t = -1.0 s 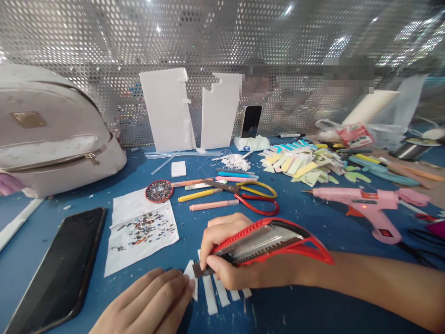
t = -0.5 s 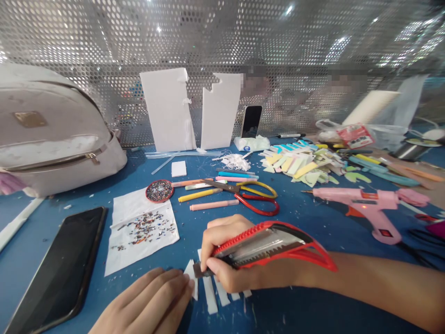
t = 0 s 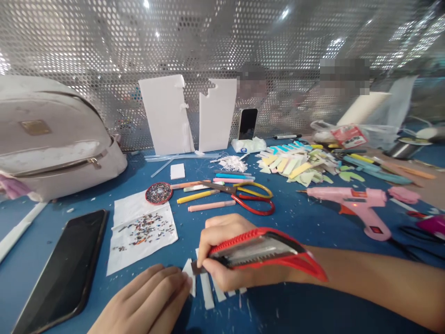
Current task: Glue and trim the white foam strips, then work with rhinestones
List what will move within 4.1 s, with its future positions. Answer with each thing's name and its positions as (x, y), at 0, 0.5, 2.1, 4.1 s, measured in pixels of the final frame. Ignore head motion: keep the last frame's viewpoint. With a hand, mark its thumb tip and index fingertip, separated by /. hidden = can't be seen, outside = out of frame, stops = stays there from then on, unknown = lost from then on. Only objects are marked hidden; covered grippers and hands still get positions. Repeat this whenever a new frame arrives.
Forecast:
red utility knife: (257, 250) (311, 217) (332, 228) (323, 232)
left hand: (179, 314)/(190, 287) (188, 330)/(197, 285) (187, 316)/(194, 279) (177, 304)/(195, 278)
right hand: (209, 262)/(208, 270) (246, 224)/(244, 235) (269, 218)/(265, 230) (264, 226)/(261, 236)

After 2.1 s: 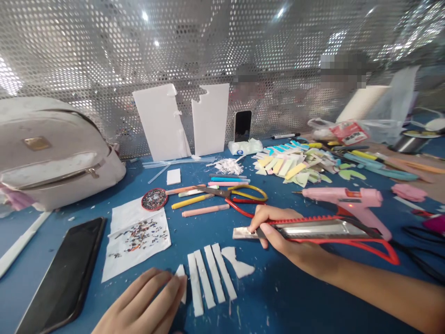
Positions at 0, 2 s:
left hand: (176, 323)/(184, 285) (165, 310)/(184, 284)

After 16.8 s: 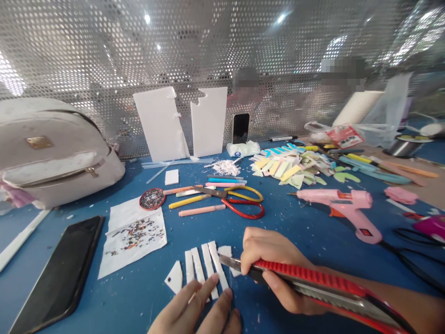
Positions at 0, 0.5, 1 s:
red utility knife: (323, 289) (336, 277) (333, 272)
right hand: (257, 275)/(248, 277) (269, 253)/(255, 265) (270, 254)/(256, 270)

